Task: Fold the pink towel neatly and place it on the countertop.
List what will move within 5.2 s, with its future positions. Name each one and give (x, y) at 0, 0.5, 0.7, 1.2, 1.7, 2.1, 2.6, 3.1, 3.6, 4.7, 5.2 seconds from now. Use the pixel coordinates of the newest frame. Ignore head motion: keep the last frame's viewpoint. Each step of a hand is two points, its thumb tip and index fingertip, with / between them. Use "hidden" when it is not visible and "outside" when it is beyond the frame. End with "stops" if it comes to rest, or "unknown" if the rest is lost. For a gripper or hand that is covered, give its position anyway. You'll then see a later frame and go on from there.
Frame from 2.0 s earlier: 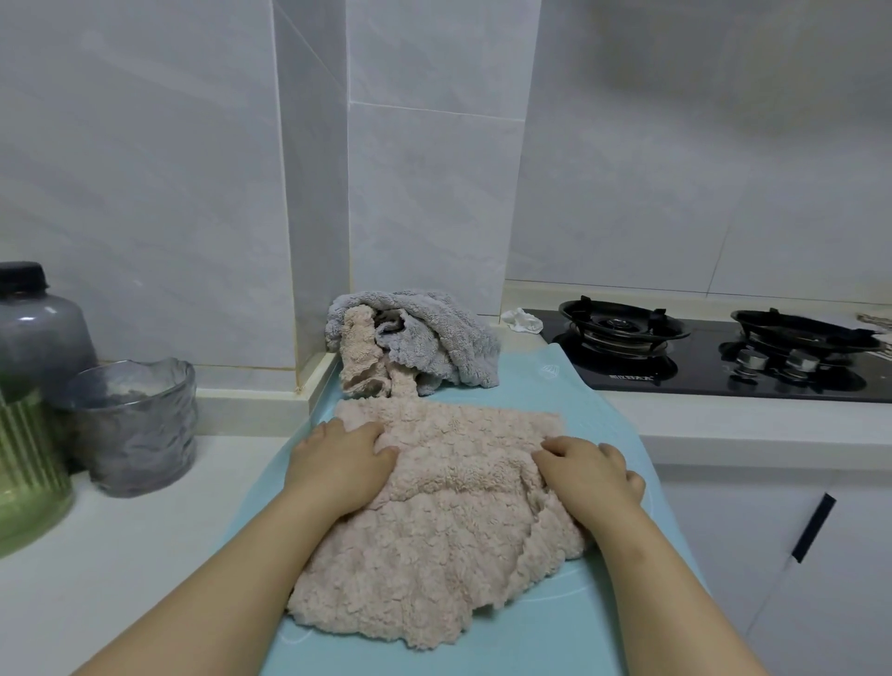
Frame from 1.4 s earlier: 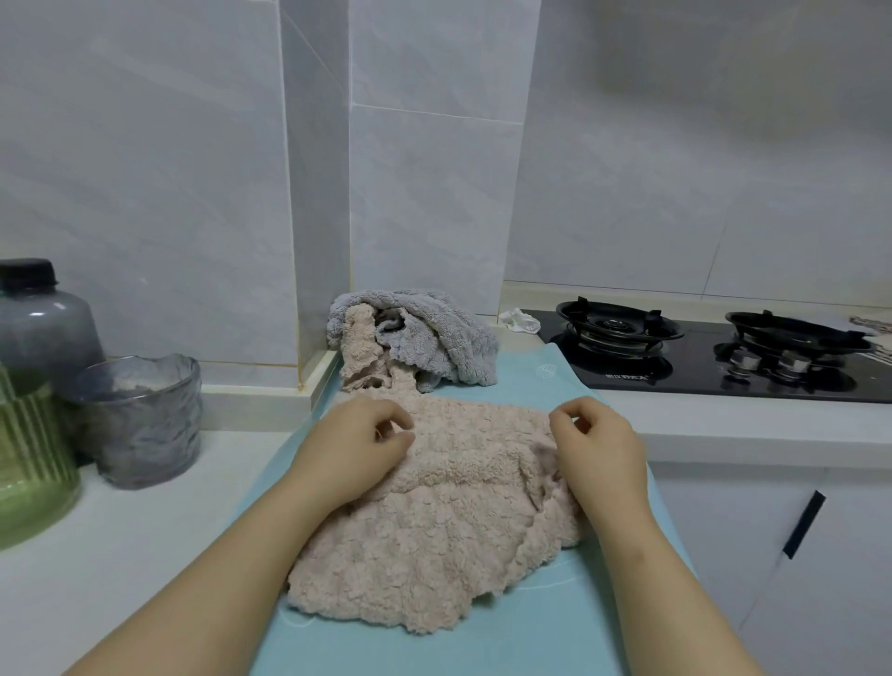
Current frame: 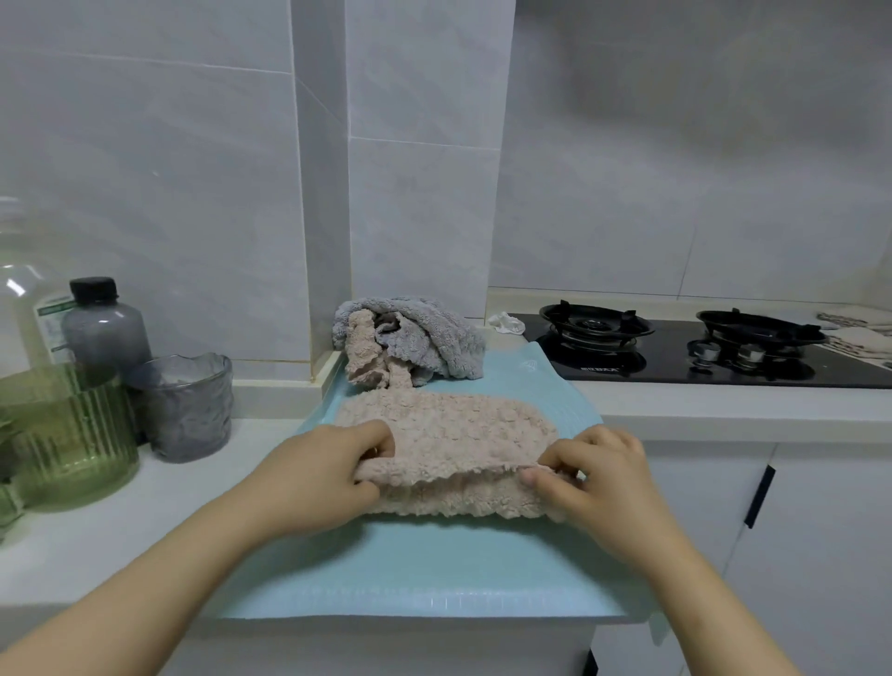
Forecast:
pink textured towel: (449, 457) (446, 466) (449, 478) (444, 438) (439, 453) (440, 453) (439, 452) (438, 441) (434, 418) (442, 445) (445, 436)
left hand: (375, 473)/(385, 460) (331, 476)/(363, 458) (350, 463)/(348, 466) (344, 367)/(346, 372) (352, 390)/(356, 395) (368, 398)/(372, 396) (373, 399)/(368, 401) (366, 374)/(359, 372) (348, 351)/(341, 353) (358, 412)/(369, 403) (365, 376)/(378, 373)
right hand: (509, 476)/(540, 495) (564, 506)/(571, 509) (551, 500)/(560, 498) (539, 384)/(536, 389) (519, 400)/(519, 407) (521, 415)/(513, 411) (520, 419)/(510, 412) (513, 407)/(519, 398) (542, 356)/(542, 355) (533, 417)/(524, 391) (547, 392)/(542, 381)

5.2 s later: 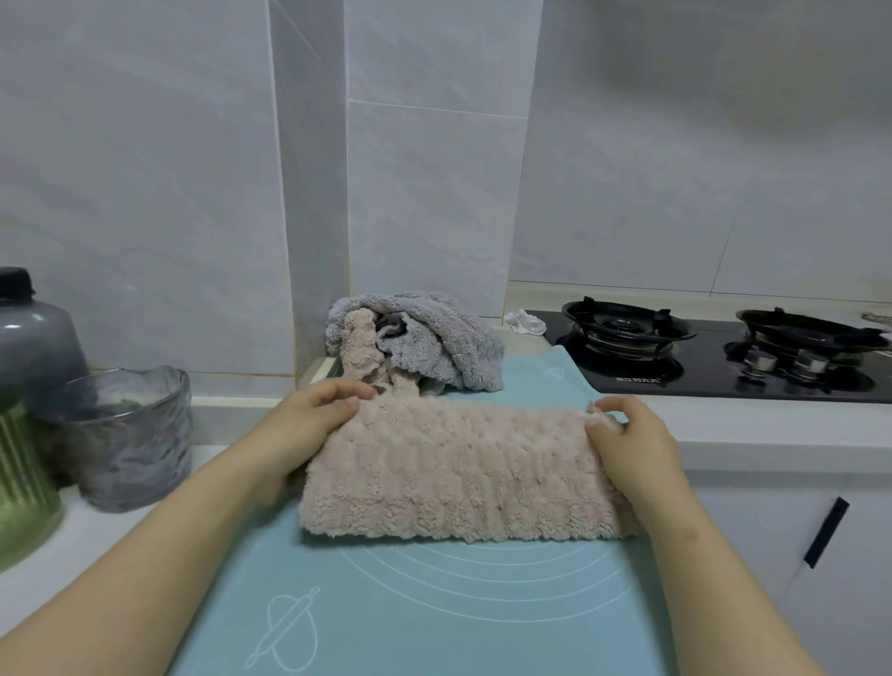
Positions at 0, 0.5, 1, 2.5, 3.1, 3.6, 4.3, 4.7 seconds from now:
pink textured towel: (463, 470) (463, 467) (461, 474) (419, 479) (414, 470) (440, 448) (453, 487) (460, 486)
left hand: (362, 397)/(380, 394) (376, 421)/(385, 391) (374, 448)/(384, 399) (367, 374)/(405, 432) (386, 423)/(383, 401) (407, 402)/(418, 392) (443, 453)/(443, 413) (443, 472)/(440, 430)
right hand: (591, 417)/(584, 403) (589, 419)/(590, 384) (590, 457)/(578, 424) (431, 357)/(422, 344) (435, 430)/(452, 409) (459, 420)/(485, 383) (465, 438)/(458, 409) (466, 458)/(471, 424)

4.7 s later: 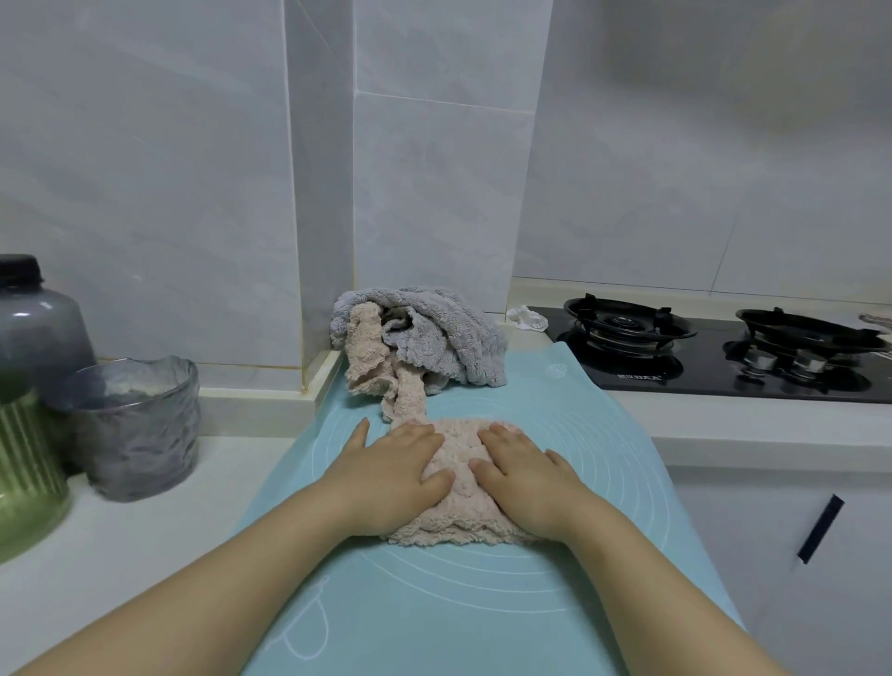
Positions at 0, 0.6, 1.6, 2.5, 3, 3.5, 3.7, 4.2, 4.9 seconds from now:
pink textured towel: (460, 482) (460, 482) (460, 474) (467, 445) (461, 449) (491, 435) (601, 384) outside outside
left hand: (449, 465)/(445, 424) (458, 463)/(462, 418) (445, 459)/(422, 412) (438, 430)/(447, 409) (441, 437)/(436, 395) (477, 421)/(462, 374) (572, 374)/(549, 335) outside outside
right hand: (472, 452)/(475, 419) (487, 450)/(494, 405) (486, 459)/(498, 445) (495, 414)/(519, 363) (491, 442)/(485, 407) (514, 439)/(507, 407) (612, 399)/(607, 363) outside outside

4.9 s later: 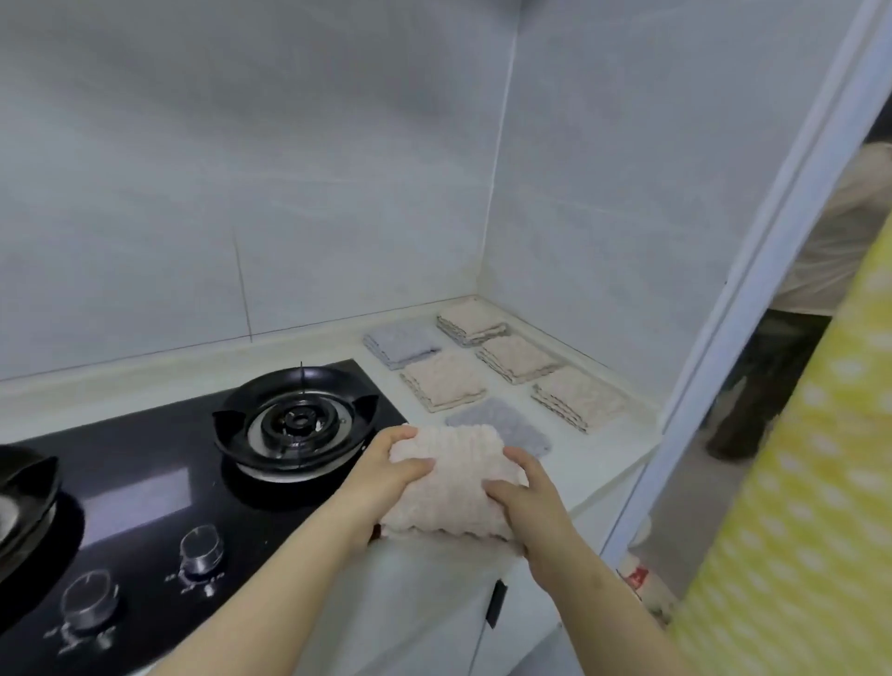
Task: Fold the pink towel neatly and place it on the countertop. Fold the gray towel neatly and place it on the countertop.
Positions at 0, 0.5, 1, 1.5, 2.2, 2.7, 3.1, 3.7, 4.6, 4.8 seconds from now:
pink textured towel: (453, 481) (453, 346) (427, 302) (422, 314) (441, 307) hidden hidden hidden hidden hidden
left hand: (433, 455)/(422, 426) (430, 353)/(425, 340) (404, 327)/(394, 311) (393, 336)/(380, 324) (250, 493)/(253, 477) unknown
right hand: (486, 478)/(498, 442) (471, 355)/(476, 345) (430, 323)/(424, 314) (426, 331)/(420, 323) (307, 456)/(301, 455) unknown

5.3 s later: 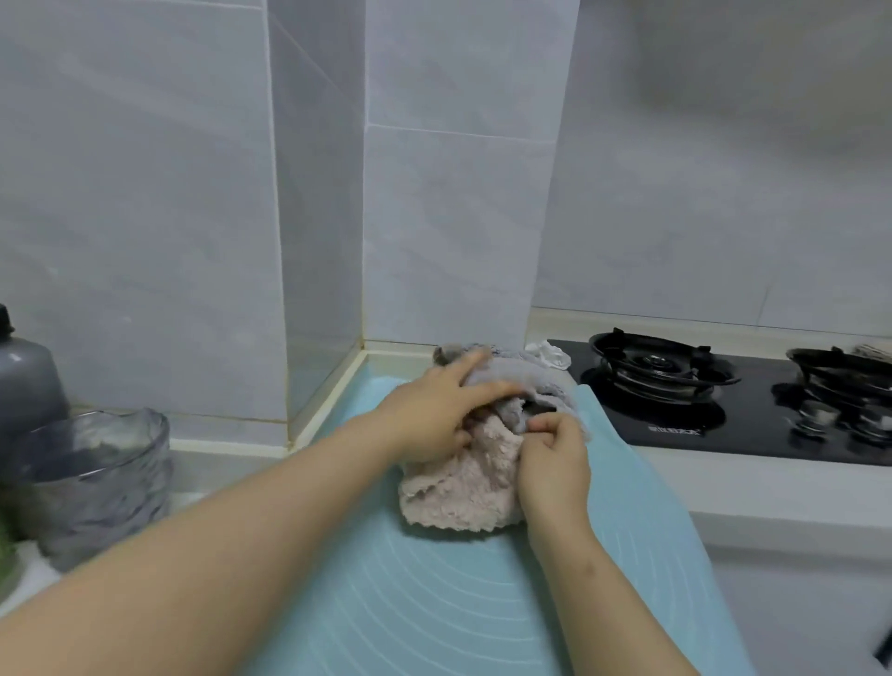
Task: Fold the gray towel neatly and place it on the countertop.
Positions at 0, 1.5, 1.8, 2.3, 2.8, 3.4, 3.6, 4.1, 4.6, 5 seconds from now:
pink textured towel: (467, 481) (467, 483) (463, 483) (437, 536) (441, 536) (442, 527) (449, 526) (450, 547) (436, 515) (431, 506)
gray textured towel: (523, 383) (429, 393) stops
left hand: (464, 420)/(514, 380) (445, 473)/(443, 441) (415, 431)/(423, 424) (419, 485)/(403, 449) (391, 426)/(374, 443) (364, 418)/(378, 411) (383, 441)/(382, 408) (428, 505)/(434, 505) (373, 579)/(385, 528) (356, 515)/(345, 510)
right hand: (537, 443)/(523, 422) (508, 475)/(529, 432) (537, 448)/(530, 461) (510, 494)/(485, 463) (508, 480)/(517, 444) (531, 455)/(520, 425) (540, 463)/(542, 427) (478, 458)/(476, 469) (496, 564)/(483, 530) (496, 538)/(501, 517)

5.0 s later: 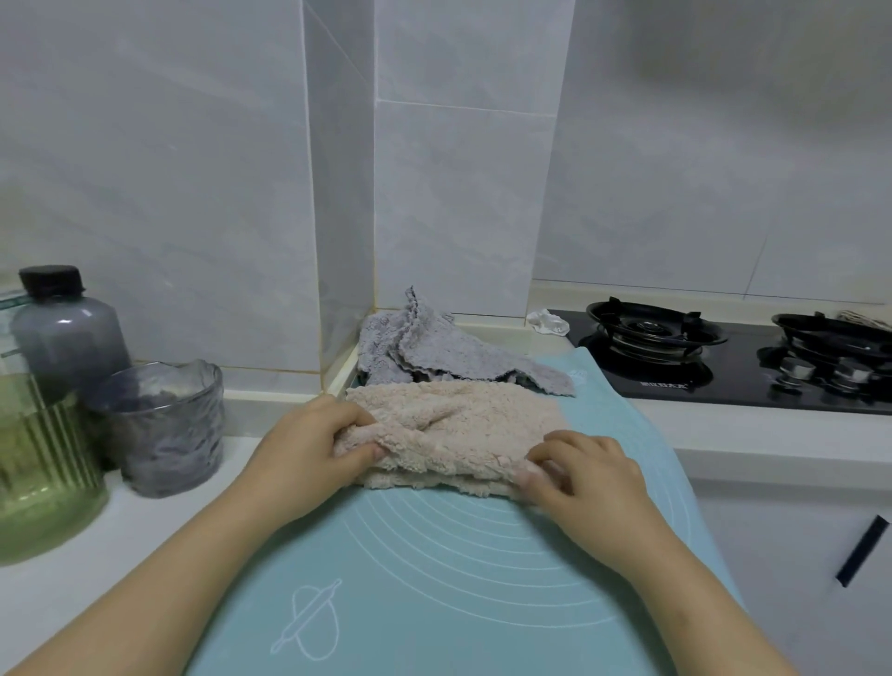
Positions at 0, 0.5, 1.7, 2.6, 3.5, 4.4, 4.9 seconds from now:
pink textured towel: (453, 436) (466, 443) (462, 518) (477, 508) (483, 498) (485, 472) (489, 457)
left hand: (387, 446)/(381, 438) (385, 451)/(387, 417) (386, 431)/(384, 414) (426, 408)/(417, 366) (428, 606)/(442, 550) (325, 524)/(370, 483) (349, 500)/(374, 452)
right hand: (509, 460)/(511, 448) (547, 437)/(551, 451) (562, 433)/(542, 421) (568, 425)/(568, 394) outside/(535, 591) (595, 557)/(561, 517) (627, 516)/(627, 492)

